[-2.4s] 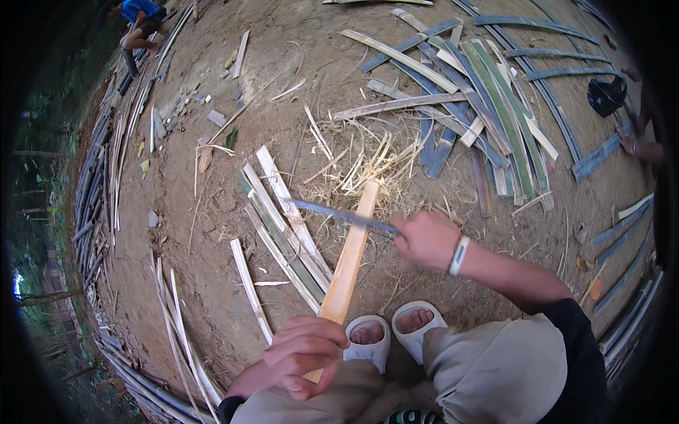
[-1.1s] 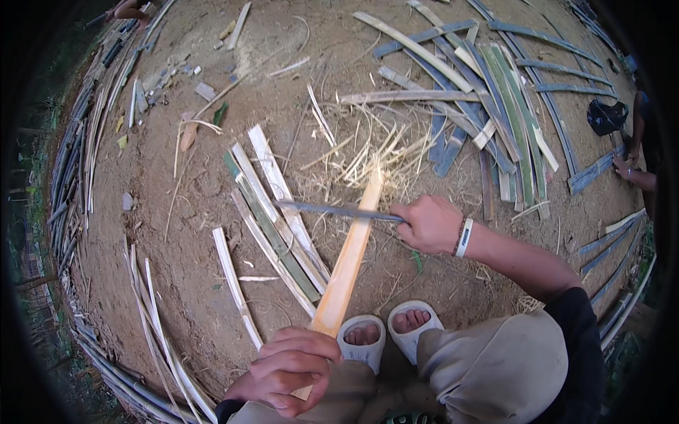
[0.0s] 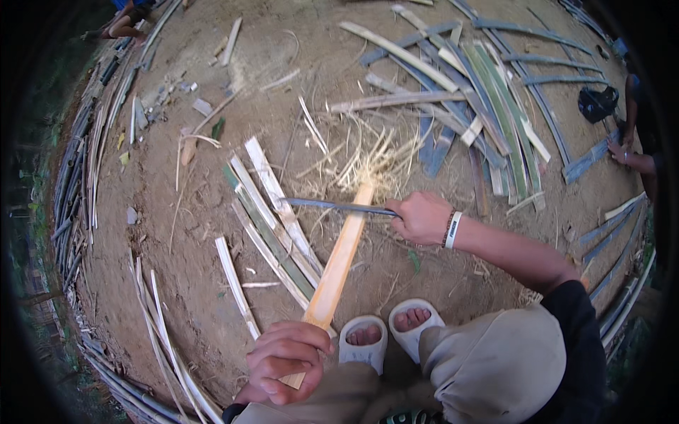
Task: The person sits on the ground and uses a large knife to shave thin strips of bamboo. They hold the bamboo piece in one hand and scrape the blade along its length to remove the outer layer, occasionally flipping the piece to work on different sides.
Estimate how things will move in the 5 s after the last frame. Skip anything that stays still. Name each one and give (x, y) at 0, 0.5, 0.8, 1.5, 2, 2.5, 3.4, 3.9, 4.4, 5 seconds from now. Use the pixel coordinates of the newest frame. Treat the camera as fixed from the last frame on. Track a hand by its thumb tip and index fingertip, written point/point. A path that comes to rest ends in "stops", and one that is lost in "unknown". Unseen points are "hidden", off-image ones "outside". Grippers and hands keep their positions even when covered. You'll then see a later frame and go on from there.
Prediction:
large steel knife with red handle: (346, 208) (374, 183) (380, 183) (370, 194) (344, 233) (372, 186) (392, 179) (357, 198) (333, 276) (365, 217)
flat bamboo slat, pale inside and green outside: (338, 265) (338, 263) (333, 260) (340, 267) (331, 264) (314, 259) (297, 243) (296, 268) (289, 305) (352, 227)
left hand: (275, 385)/(301, 366) (255, 382)/(299, 360) (224, 372)/(278, 353) (249, 395)/(297, 356) (230, 375)/(281, 349) (197, 347)/(248, 331) (177, 320)/(204, 281) (251, 321)/(239, 307) (180, 206)/(217, 218) (379, 358)/(406, 357)
right hand: (398, 218)/(394, 211) (415, 204)/(416, 198) (421, 209)/(421, 201) (413, 222)/(412, 214) (401, 246)/(401, 236) (414, 213)/(416, 206) (418, 212)/(422, 212) (390, 243)/(383, 214) (349, 320)/(344, 312) (352, 235)/(354, 252)

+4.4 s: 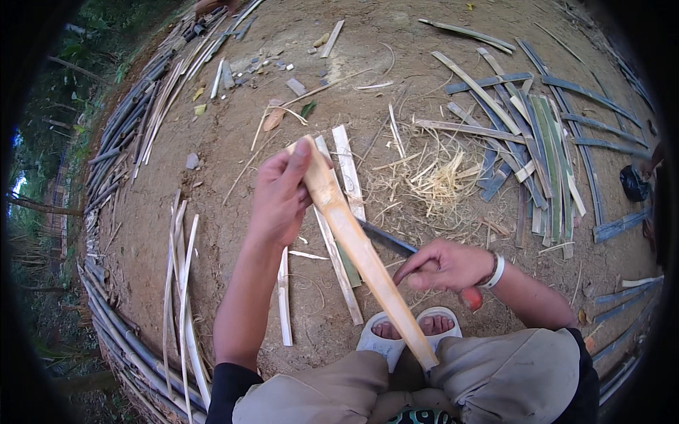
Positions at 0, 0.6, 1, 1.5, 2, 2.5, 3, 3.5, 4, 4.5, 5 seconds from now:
large steel knife with red handle: (401, 246) (435, 207) (439, 202) (474, 199) (411, 238) (407, 234) (418, 223) (438, 198) (323, 239) (305, 284) (372, 228)
flat bamboo slat, pale inside and green outside: (364, 254) (426, 210) (428, 224) (402, 259) (408, 272) (407, 266) (404, 264) (364, 223) (372, 227) (383, 252) (393, 256)
left hand: (301, 139)/(325, 163) (414, 337)/(442, 337) (402, 344)/(419, 336) (354, 349)/(366, 344) (373, 360)/(380, 354) (369, 357)/(373, 348) (363, 356)/(366, 345) (302, 250)/(276, 224) (316, 273)/(305, 254) (335, 312)/(331, 301) (347, 323)/(323, 326)
right hand: (406, 286)/(397, 285) (422, 218)/(418, 235) (424, 209)/(421, 225) (478, 251)/(480, 237) (451, 269)/(452, 263) (447, 253)/(447, 248) (454, 246)/(454, 241) (459, 239)/(460, 239) (415, 295)/(417, 269) (394, 314)/(400, 291) (428, 271)/(424, 254)

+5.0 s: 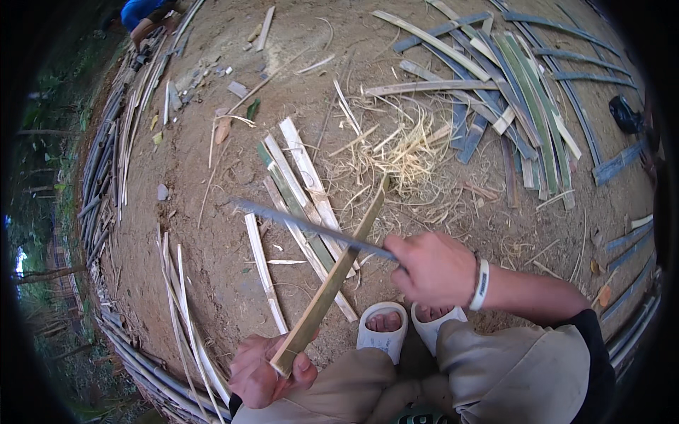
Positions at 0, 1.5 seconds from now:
large steel knife with red handle: (327, 233) (374, 201)
left hand: (303, 350)/(278, 357) (298, 341)/(253, 325)
right hand: (398, 268)/(392, 249) (412, 236)/(414, 228)

